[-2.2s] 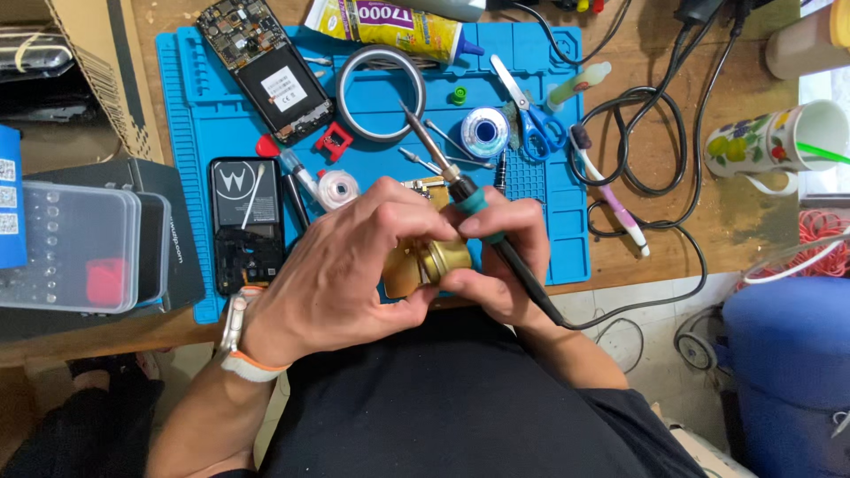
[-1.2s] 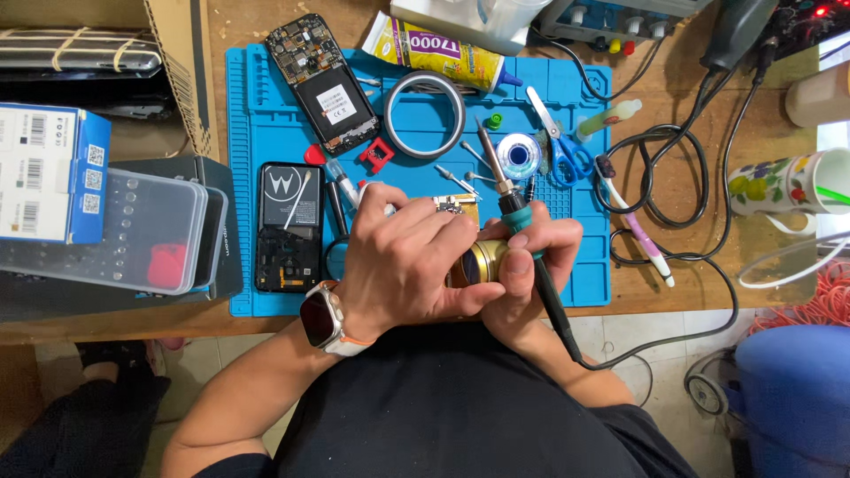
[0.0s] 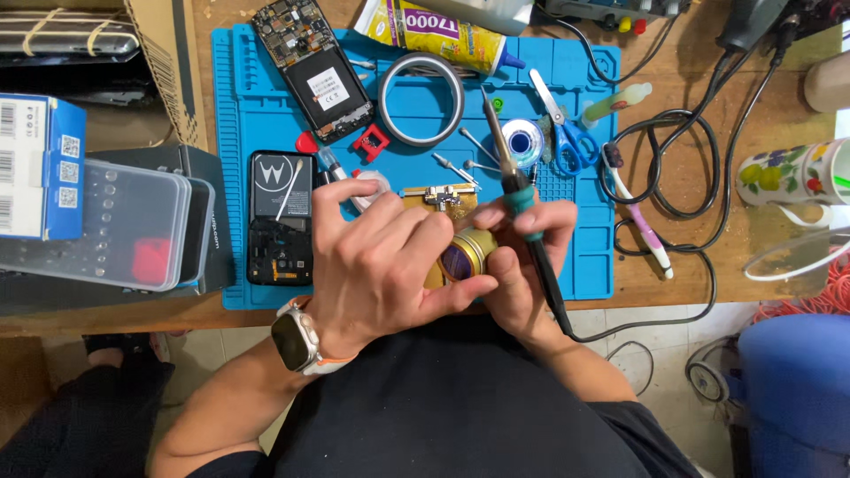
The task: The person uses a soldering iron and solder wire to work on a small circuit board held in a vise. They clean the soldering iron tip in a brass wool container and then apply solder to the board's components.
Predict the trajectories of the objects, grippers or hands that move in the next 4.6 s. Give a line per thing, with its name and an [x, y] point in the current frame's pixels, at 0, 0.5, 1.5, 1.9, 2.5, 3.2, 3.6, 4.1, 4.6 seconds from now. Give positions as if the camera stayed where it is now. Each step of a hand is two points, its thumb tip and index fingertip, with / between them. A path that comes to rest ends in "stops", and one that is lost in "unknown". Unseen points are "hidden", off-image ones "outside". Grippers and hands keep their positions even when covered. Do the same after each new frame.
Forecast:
soldering iron with teal grip: [523, 212] [509, 211] [518, 224] [538, 216] [538, 194] [535, 194] [513, 196] [584, 245] [532, 273]
small gold tip-cleaner tin: [477, 247] [474, 252] [485, 256] [493, 248] [503, 233] [501, 243] [474, 253] [421, 257] [416, 264]
round metal tin lid: [460, 259] [450, 264] [463, 262] [454, 265] [318, 165] [342, 159] stops
left hand: [493, 287]/[430, 251] [484, 296]/[429, 237] [494, 294]/[446, 240] [489, 299]/[433, 240] [321, 176]/[302, 149] [356, 175]/[330, 121] [488, 288]/[475, 213] [433, 263]/[412, 238] [428, 271]/[410, 243]
right hand: [505, 257]/[525, 231] [490, 268]/[514, 235] [502, 255]/[516, 241] [518, 267]/[536, 240] [546, 232]/[541, 201] [552, 230]/[536, 197] [517, 234]/[514, 203] [588, 259]/[556, 233] [503, 281]/[494, 261]

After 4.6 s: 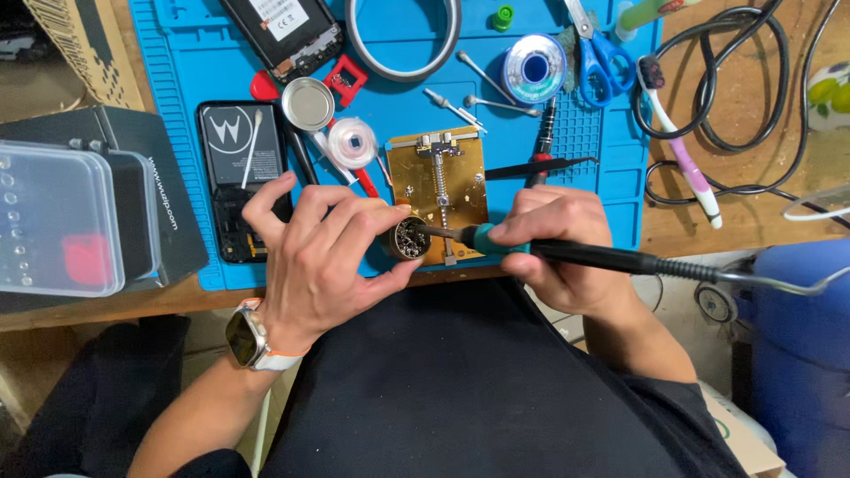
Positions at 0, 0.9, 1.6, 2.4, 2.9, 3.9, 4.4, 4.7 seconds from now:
soldering iron with teal grip: [551, 250] [520, 256] [527, 242] [547, 252] [560, 254] [547, 235] [551, 247] [555, 255]
left hand: [423, 244]/[400, 212] [416, 254]/[397, 213] [423, 248]/[399, 210] [426, 246]/[406, 204] [424, 237]/[406, 207] [425, 246]/[412, 212] stops
right hand: [514, 263]/[503, 234] [454, 278]/[463, 242] [469, 262]/[475, 227] [489, 263]/[498, 239] [511, 270]/[514, 239] [478, 263]/[501, 229] [477, 266]/[510, 237] [491, 284]/[477, 230]

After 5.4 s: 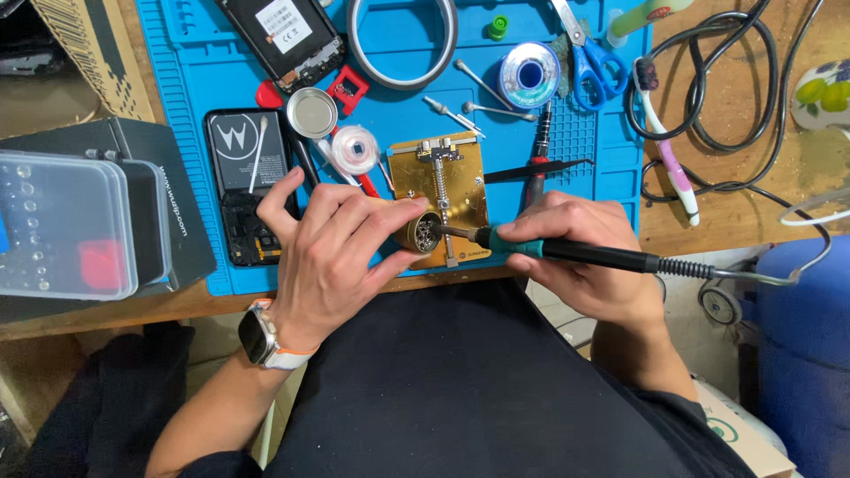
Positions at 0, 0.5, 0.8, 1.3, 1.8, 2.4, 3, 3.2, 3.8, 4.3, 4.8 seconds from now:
soldering iron with teal grip: [558, 248] [559, 262] [571, 260] [536, 261] [574, 250] [549, 263] [569, 267] [573, 268] [552, 269] [552, 269] [557, 242]
right hand: [511, 261]/[507, 235] [514, 273]/[512, 248] [527, 272]/[526, 243] [481, 264]/[487, 234] [528, 264]/[536, 232] [487, 278]/[499, 244] [506, 278]/[516, 250] [513, 274]/[520, 247] [488, 268]/[493, 242] [484, 270]/[490, 240] [492, 255]/[506, 223]

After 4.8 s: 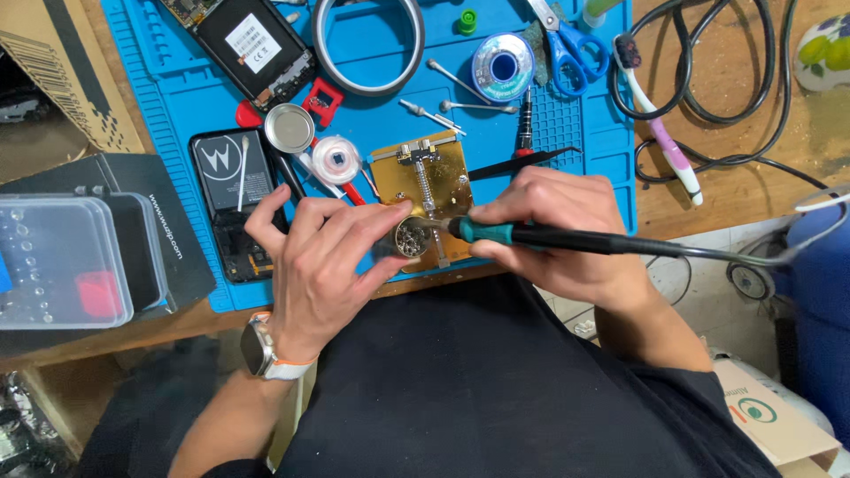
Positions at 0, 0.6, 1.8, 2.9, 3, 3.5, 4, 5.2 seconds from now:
soldering iron with teal grip: [534, 235] [522, 258] [527, 249] [527, 204] [531, 232] [534, 258] [540, 265] [623, 207]
small gold tip-cleaner tin: [410, 238] [408, 238] [412, 240] [413, 239] [411, 238] [410, 236] [410, 238] [354, 225]
left hand: [416, 247]/[402, 207] [411, 246]/[405, 205] [414, 247]/[406, 208] [411, 249]/[410, 208] [414, 249]/[407, 204] [414, 247]/[404, 205] [414, 250]/[407, 206] [383, 240]/[340, 199]
right hand: [469, 253]/[482, 219] [442, 264]/[461, 232] [449, 256]/[485, 237] [450, 230]/[467, 197] [457, 253]/[469, 217] [462, 270]/[474, 234] [460, 272]/[466, 238] [612, 221]/[610, 187]

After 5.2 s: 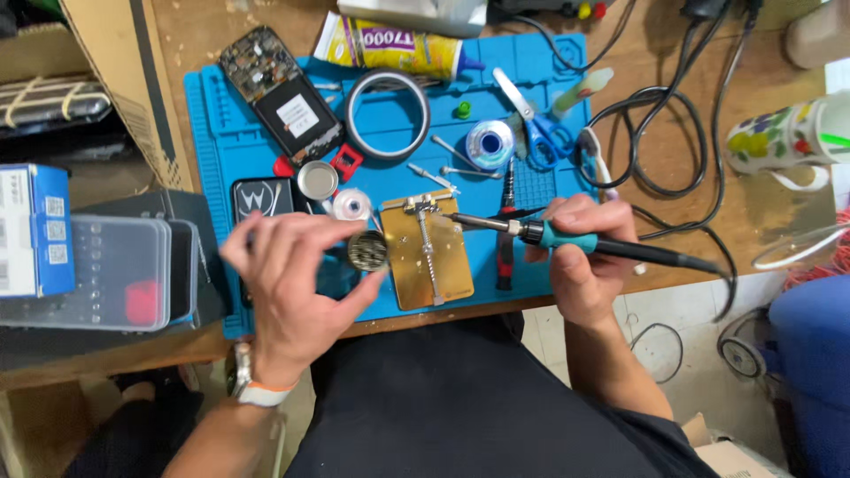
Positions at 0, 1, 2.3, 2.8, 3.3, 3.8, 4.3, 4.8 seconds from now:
soldering iron with teal grip: [574, 240] [564, 245] [556, 222] [556, 227] [551, 222] [549, 231] [554, 232] [581, 231]
small gold tip-cleaner tin: [367, 251] [255, 147] [250, 159] stops
left hand: [389, 263]/[358, 228] [227, 167]/[234, 144] [490, 372]/[466, 372] [472, 373]/[427, 351] [455, 359]/[437, 360] [371, 228]/[385, 212] [340, 210]/[351, 183] [382, 269]/[348, 271]
right hand: [565, 249]/[565, 227] [558, 255]/[560, 227] [539, 238]/[566, 222] [535, 218]/[570, 224] [542, 231]/[562, 216] [536, 230]/[566, 228] [552, 241]/[560, 220] [574, 243]/[584, 223]

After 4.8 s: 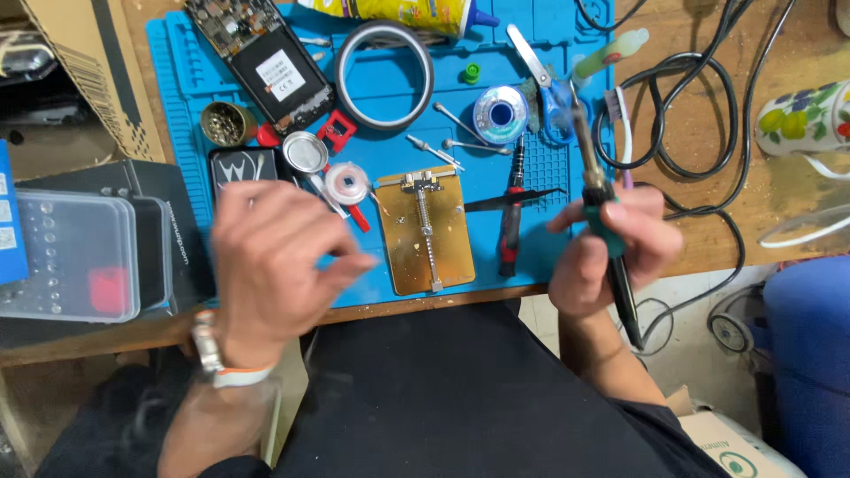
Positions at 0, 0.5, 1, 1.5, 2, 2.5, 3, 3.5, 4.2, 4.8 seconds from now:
soldering iron with teal grip: [606, 226] [647, 222] [618, 235] [488, 216] [488, 197] [485, 202] [495, 196] [495, 199] [480, 209] [508, 212]
blue solder wire spool: [499, 114] [499, 114] [490, 137] [363, 196] [405, 226] [412, 237] [418, 215] [424, 219] [414, 220] [414, 219]
left hand: [376, 267]/[337, 262] [497, 150]/[514, 69] [478, 176]/[487, 102] [384, 248]/[325, 178] [393, 219]/[355, 179] [415, 282]/[389, 215] [411, 262]/[384, 197] [416, 252]/[386, 206] [402, 245]/[384, 240] [418, 242]/[379, 232]
right hand: [597, 240]/[610, 216] [629, 260]/[619, 220] [595, 270]/[581, 237] [401, 248]/[431, 211] [407, 268]/[451, 209] [427, 273]/[462, 199] [422, 258]/[468, 194] [458, 223]/[466, 182] [413, 249]/[451, 191] [414, 258]/[475, 206]

